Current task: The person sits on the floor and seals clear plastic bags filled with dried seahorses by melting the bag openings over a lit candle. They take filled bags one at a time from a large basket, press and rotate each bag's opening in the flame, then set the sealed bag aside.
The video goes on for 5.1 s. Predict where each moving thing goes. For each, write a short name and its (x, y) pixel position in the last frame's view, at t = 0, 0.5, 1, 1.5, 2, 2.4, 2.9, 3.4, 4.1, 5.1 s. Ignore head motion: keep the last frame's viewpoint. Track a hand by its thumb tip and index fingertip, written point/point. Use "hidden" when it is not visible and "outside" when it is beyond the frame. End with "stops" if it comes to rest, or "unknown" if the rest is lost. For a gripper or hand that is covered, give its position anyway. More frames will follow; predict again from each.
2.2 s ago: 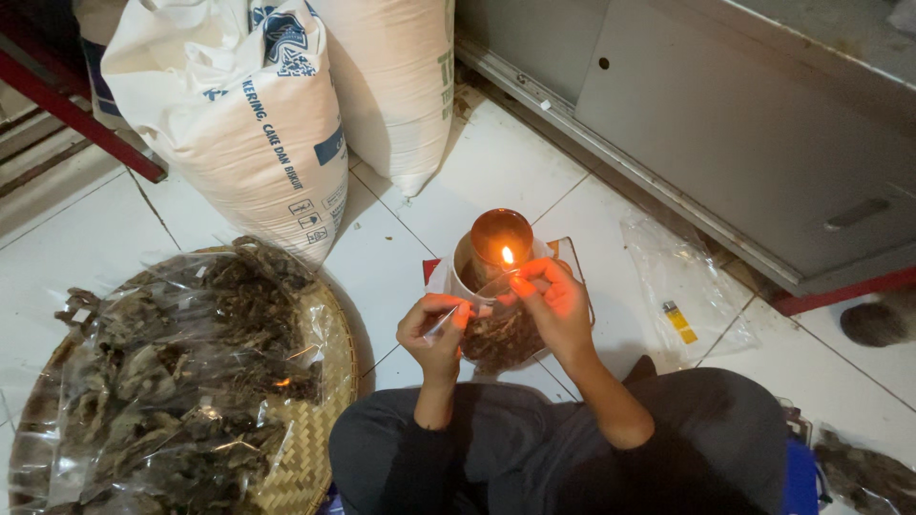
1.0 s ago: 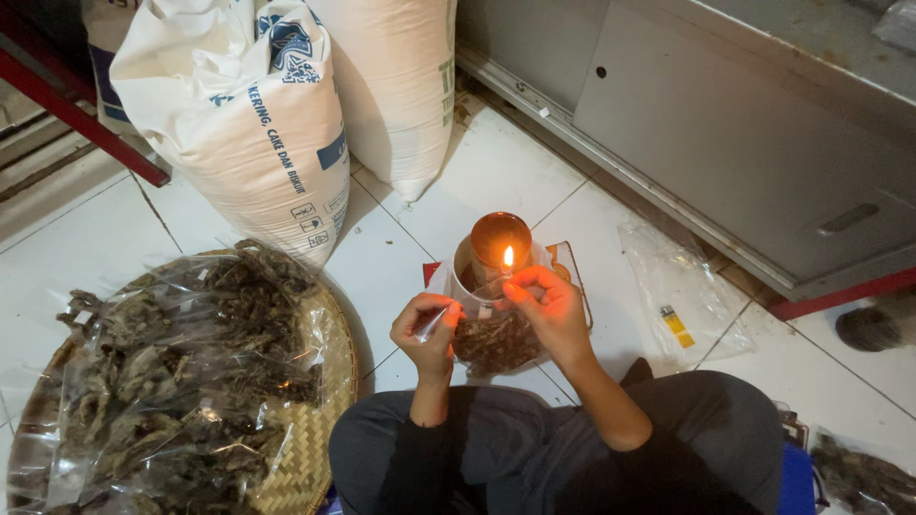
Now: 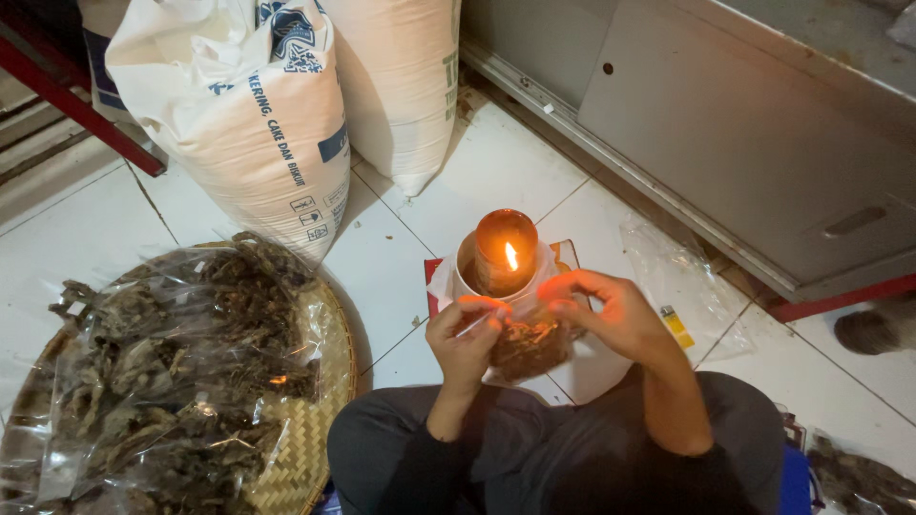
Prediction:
clear plastic bag of dried seahorses: (527, 340) (545, 318) stops
left hand: (498, 311)/(494, 305) (509, 285)/(506, 283) (510, 285)/(504, 282) (515, 284)/(508, 283) (516, 287)/(510, 283) (515, 285)/(510, 281) (513, 285)/(511, 280) stops
right hand: (561, 301)/(551, 289) (567, 271)/(563, 278) (575, 265)/(567, 273) (580, 264)/(574, 269) (589, 261)/(582, 267) (594, 261)/(587, 267) (601, 261)/(595, 267) (608, 264)/(603, 272) stops

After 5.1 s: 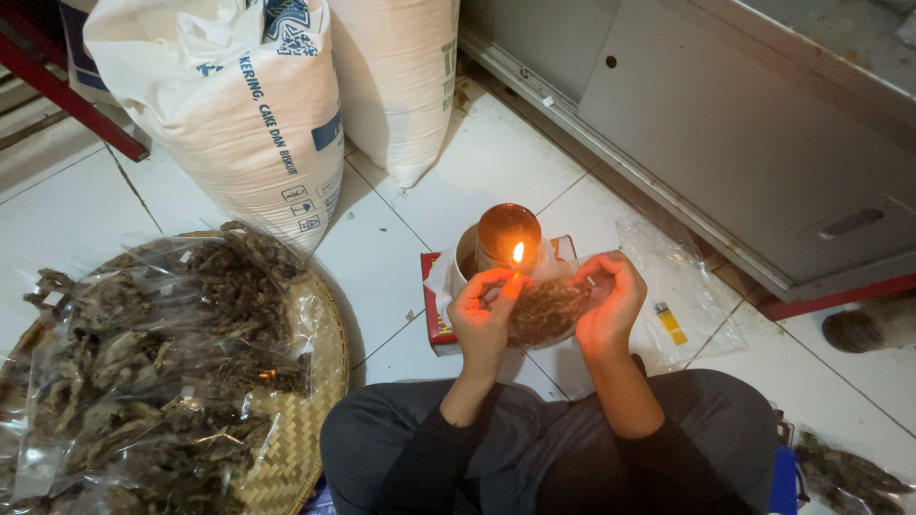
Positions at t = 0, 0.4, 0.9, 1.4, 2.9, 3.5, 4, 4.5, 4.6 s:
clear plastic bag of dried seahorses: (544, 308) (544, 317) (510, 356) hidden hidden hidden hidden hidden hidden
clear plastic bag of dried seahorses: (258, 365) (258, 365) (258, 365) (263, 364) (526, 304) (548, 424) (523, 346) (513, 349) (513, 348)
left hand: (514, 281)/(514, 276) (532, 307)/(531, 297) (493, 336)/(485, 331) (242, 310)/(169, 338) (538, 357)/(511, 273) (536, 392)/(577, 380) (538, 351)/(537, 307) (515, 308)/(510, 302) (516, 307)/(510, 302)
right hand: (611, 261)/(603, 270) (578, 285)/(601, 261) (582, 347)/(583, 342) unknown

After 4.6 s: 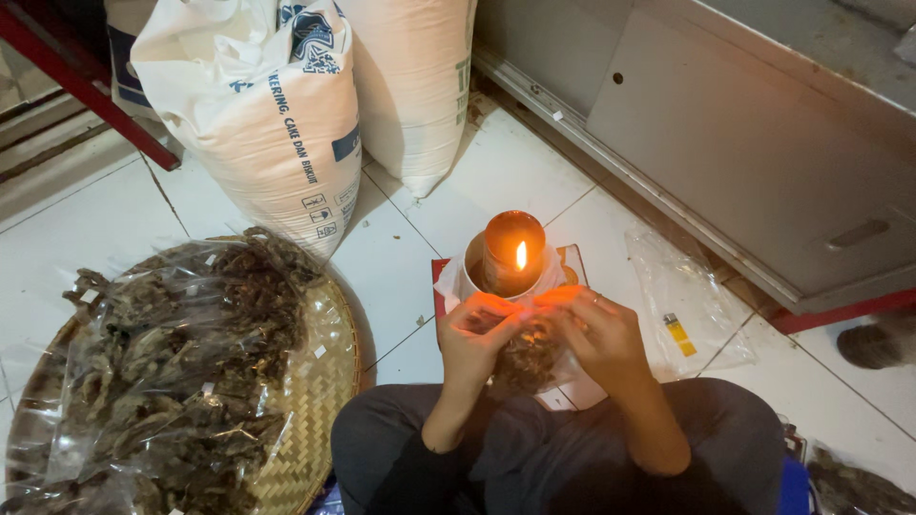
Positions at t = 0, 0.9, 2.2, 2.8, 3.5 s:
left hand: (524, 314)/(518, 310) (486, 298)/(495, 309) (470, 290)/(488, 290) (499, 291)/(498, 283) (521, 298)/(515, 291)
right hand: (552, 317)/(547, 301) (552, 308)/(539, 304) (567, 291)/(552, 288) (562, 293)/(548, 291) (544, 296)/(541, 285)

